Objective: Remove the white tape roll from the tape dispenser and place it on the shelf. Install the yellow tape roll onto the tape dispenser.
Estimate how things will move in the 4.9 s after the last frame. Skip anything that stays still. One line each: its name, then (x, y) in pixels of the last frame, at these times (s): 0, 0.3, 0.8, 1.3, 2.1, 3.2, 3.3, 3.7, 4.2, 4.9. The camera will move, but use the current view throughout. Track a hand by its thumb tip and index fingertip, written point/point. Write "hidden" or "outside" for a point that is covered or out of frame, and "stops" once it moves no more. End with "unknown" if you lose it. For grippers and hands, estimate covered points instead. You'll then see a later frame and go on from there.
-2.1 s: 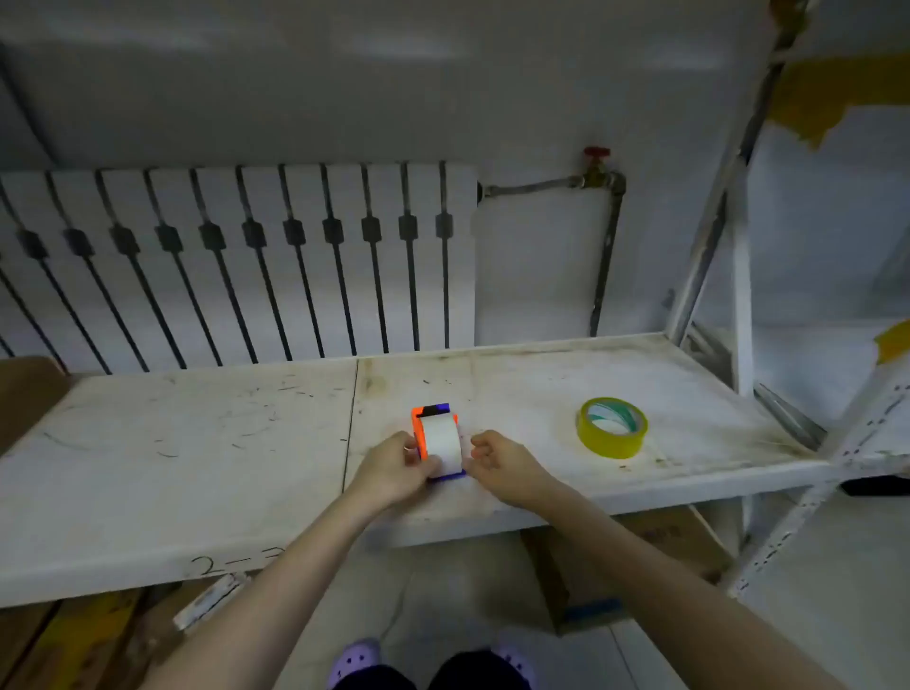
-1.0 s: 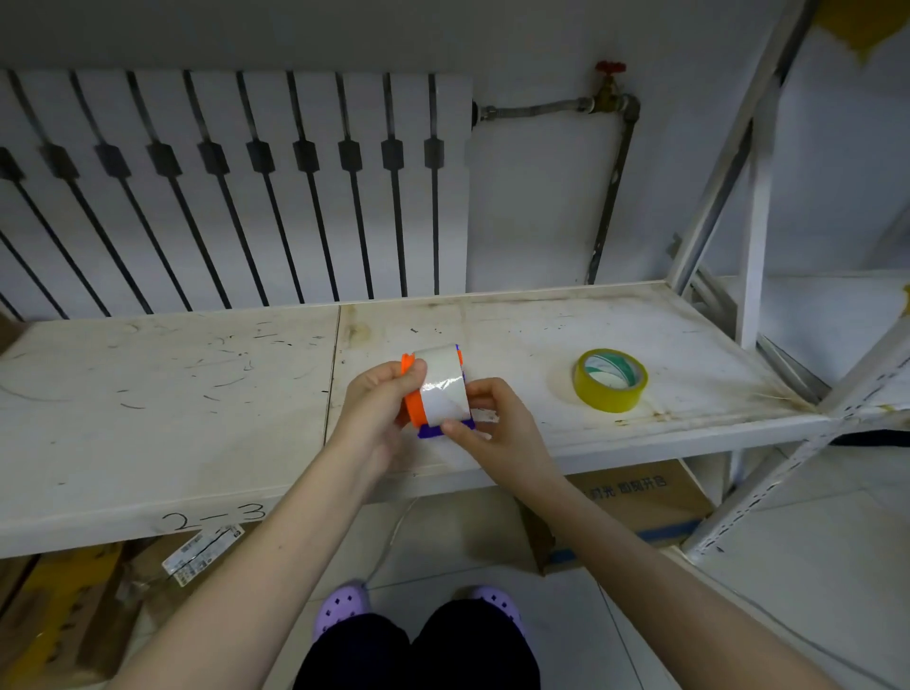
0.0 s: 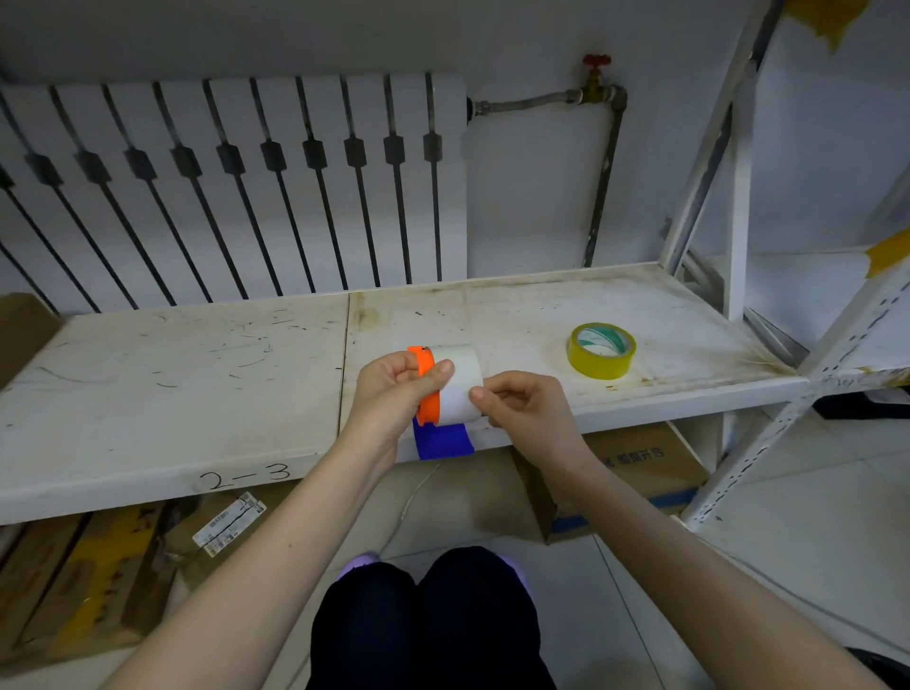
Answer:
orange and blue tape dispenser: (437, 401) (456, 397) (455, 380) (471, 378) (478, 361) (436, 311) (425, 305) (410, 300) (410, 316) (424, 329)
white tape roll: (456, 384) (476, 378) (540, 348) (641, 325) (658, 341) (665, 343) stops
yellow tape roll: (600, 350) (600, 350) (600, 350) (600, 350) (600, 350) (516, 321) (506, 323) (464, 332) (452, 346) (443, 356)
left hand: (450, 360)/(443, 368) (447, 367)/(453, 368) (451, 351)/(445, 355) (466, 348)/(462, 350) (471, 340)/(475, 342) (434, 333)/(437, 318) (428, 337)/(433, 324) (425, 348)/(423, 333) (427, 353)/(440, 355) (449, 371)/(445, 355)
right hand: (472, 388)/(472, 391) (495, 383)/(497, 384) (562, 361)/(561, 358) (657, 318)/(657, 325) (662, 351)/(659, 331) (542, 311)/(527, 314) (533, 316)/(515, 313) (473, 332)/(459, 333) (458, 357)/(447, 322) (447, 374)/(453, 315)

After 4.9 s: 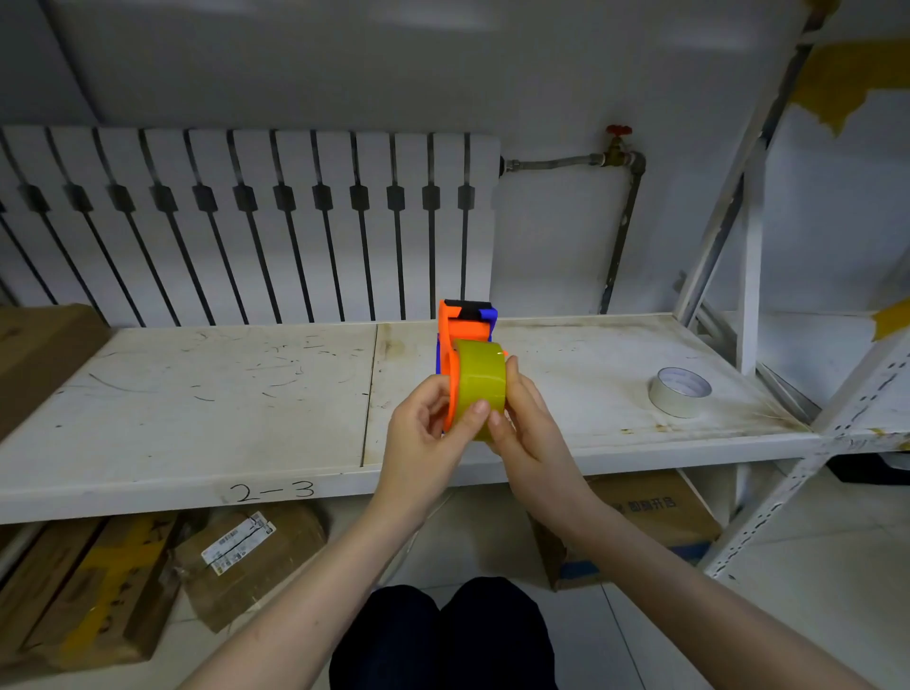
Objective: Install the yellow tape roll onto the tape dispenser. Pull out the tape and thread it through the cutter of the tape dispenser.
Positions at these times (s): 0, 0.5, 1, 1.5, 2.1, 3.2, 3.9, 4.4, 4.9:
orange and blue tape dispenser: (464, 361) (479, 362) (461, 398) (466, 423) (459, 421) (461, 417) (469, 423) (475, 421) (481, 417)
yellow tape roll: (478, 387) (478, 387) (473, 414) (468, 438) (459, 429) (473, 437) (454, 446) (453, 444) (464, 441)
left hand: (484, 400)/(480, 386) (478, 404)/(482, 381) (474, 445)/(472, 400) (451, 473)/(470, 439) (446, 430)/(457, 430) (470, 443)/(482, 431) (454, 406)/(458, 417) (452, 411)/(452, 409) (458, 424)/(459, 416)
right hand: (483, 404)/(488, 351) (517, 379)/(513, 369) (505, 397)/(465, 445) (470, 418)/(479, 385) (450, 456)/(452, 406) (497, 406)/(493, 413) (470, 407)/(461, 410) (482, 433)/(463, 402) (486, 424)/(471, 396)

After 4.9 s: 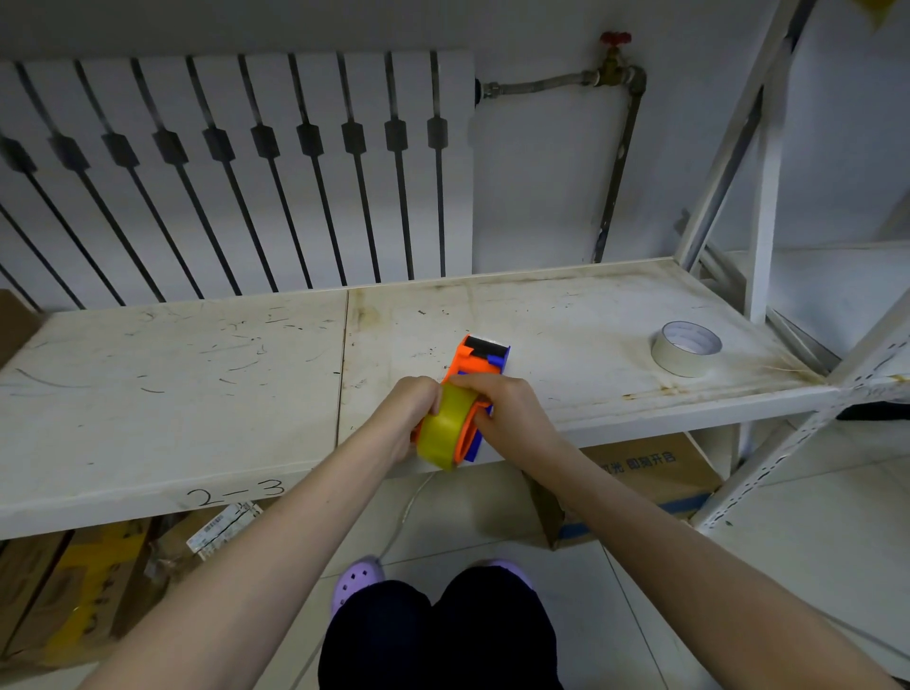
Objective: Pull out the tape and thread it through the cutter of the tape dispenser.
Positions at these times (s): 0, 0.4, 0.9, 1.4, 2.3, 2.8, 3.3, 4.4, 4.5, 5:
left hand: (439, 410)/(439, 401) (449, 396)/(462, 395) (446, 398)/(459, 395) (451, 400)/(460, 396) (438, 407)/(442, 401) (436, 410)/(442, 402) (432, 413)/(440, 406) (432, 407)/(439, 412) (433, 412)/(437, 411) (433, 439)/(453, 419)

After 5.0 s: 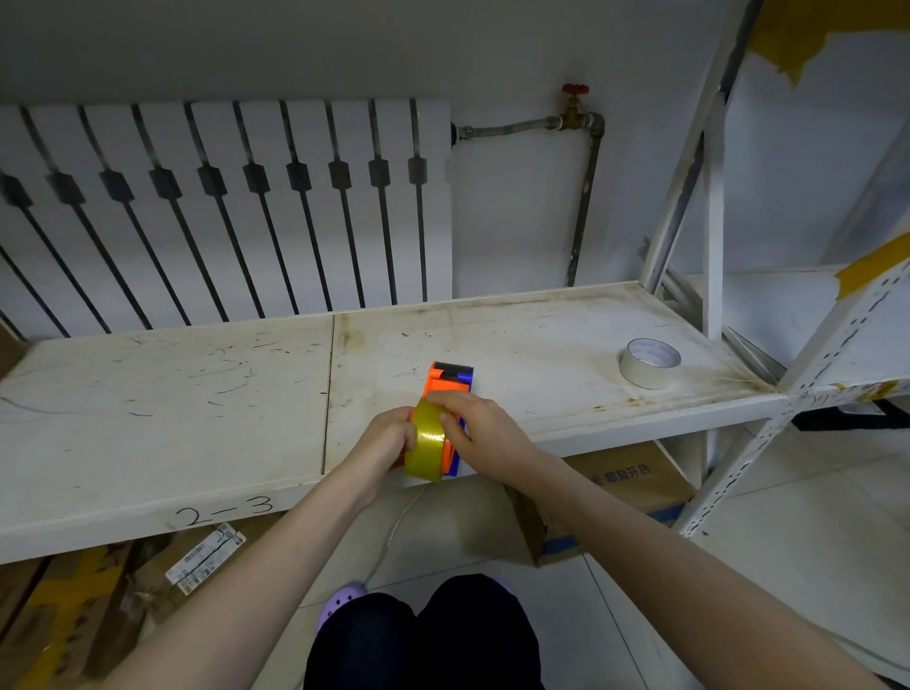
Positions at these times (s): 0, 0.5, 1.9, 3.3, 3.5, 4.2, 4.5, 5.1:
orange and blue tape dispenser: (442, 418) (438, 418) (436, 437) (441, 438) (440, 439) (413, 429) (397, 428) (392, 424)
yellow tape roll: (427, 441) (429, 439) (426, 432) (419, 433) (423, 430) (387, 423) (376, 418) (352, 414)
left hand: (416, 448)/(435, 430) (432, 451)/(428, 450) (450, 440)/(426, 415) (428, 459)/(418, 429) (432, 452)/(422, 426) (388, 445)/(380, 400) (374, 431)/(369, 391) (412, 431)/(431, 401)
right hand: (441, 414)/(427, 394) (429, 419)/(424, 413) (435, 403)/(438, 403) (489, 352)/(486, 352) (444, 351)/(444, 356) (511, 331)/(511, 330) (508, 373)/(508, 371) (478, 408)/(492, 402)

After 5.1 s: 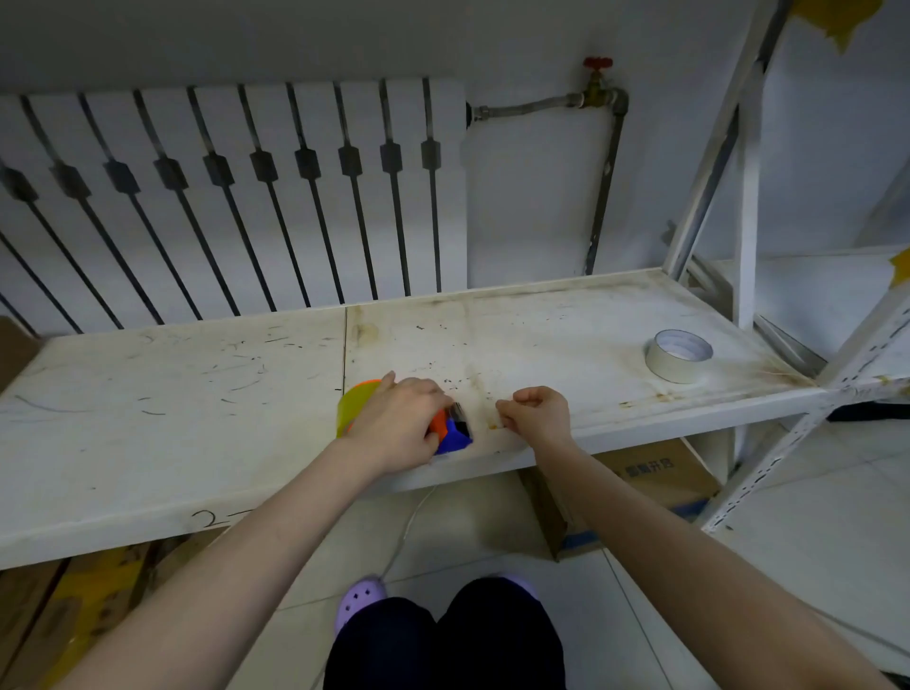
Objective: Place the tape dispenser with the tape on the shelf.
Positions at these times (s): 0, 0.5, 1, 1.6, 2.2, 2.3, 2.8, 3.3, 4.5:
orange and blue tape dispenser: (411, 424) (412, 428) (412, 429) (414, 425) (415, 424) (414, 422) (414, 425) (417, 424) (453, 420)
yellow tape roll: (370, 414) (371, 414) (372, 414) (378, 415) (377, 414) (378, 413) (378, 415) (378, 413) (439, 452)
left hand: (433, 432)/(451, 400) (429, 434)/(447, 427) (421, 439)/(439, 430) (417, 445)/(443, 402) (422, 446)/(440, 413) (429, 442)/(440, 419) (426, 449)/(446, 403) (479, 451)/(455, 418) (488, 416)/(458, 370)
right hand: (500, 406)/(514, 400) (501, 423)/(511, 413) (500, 425)/(510, 415) (498, 407)/(508, 400) (503, 415)/(509, 401) (504, 416)/(507, 399) (514, 406)/(510, 394) (508, 410)/(522, 404) (509, 365)/(517, 363)

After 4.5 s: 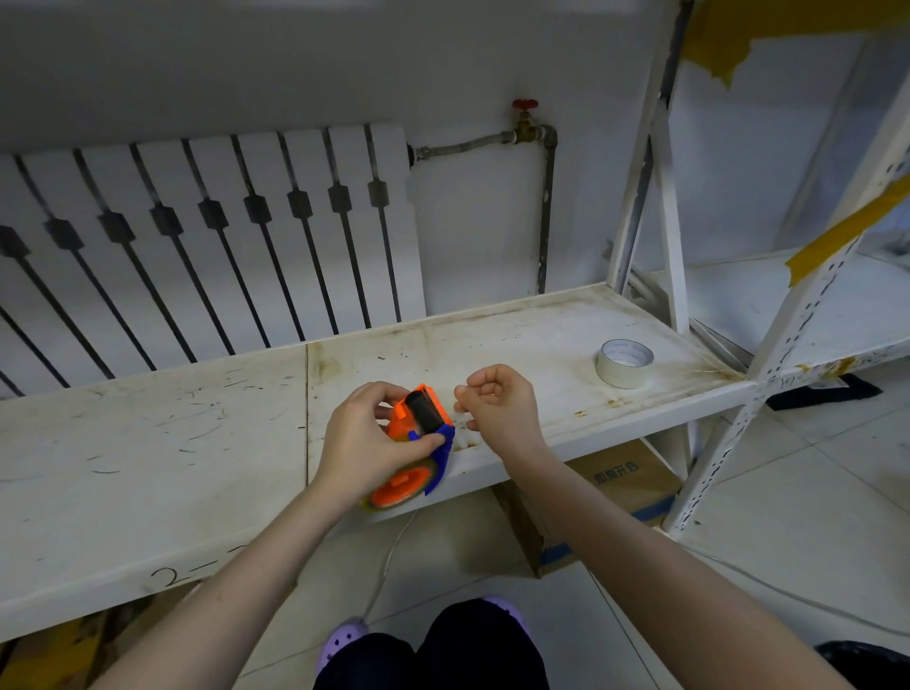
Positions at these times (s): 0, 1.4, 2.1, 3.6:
orange and blue tape dispenser: (411, 445) (387, 446) (387, 439) (545, 360)
yellow tape roll: (400, 478) (382, 479) (384, 472) (553, 378)
left hand: (444, 438)/(413, 396) (406, 435)/(378, 397) (404, 405)/(365, 388) (439, 374)/(466, 407)
right hand: (462, 387)/(469, 384) (419, 404)/(397, 388) (415, 466)/(416, 446) (528, 383)/(578, 344)

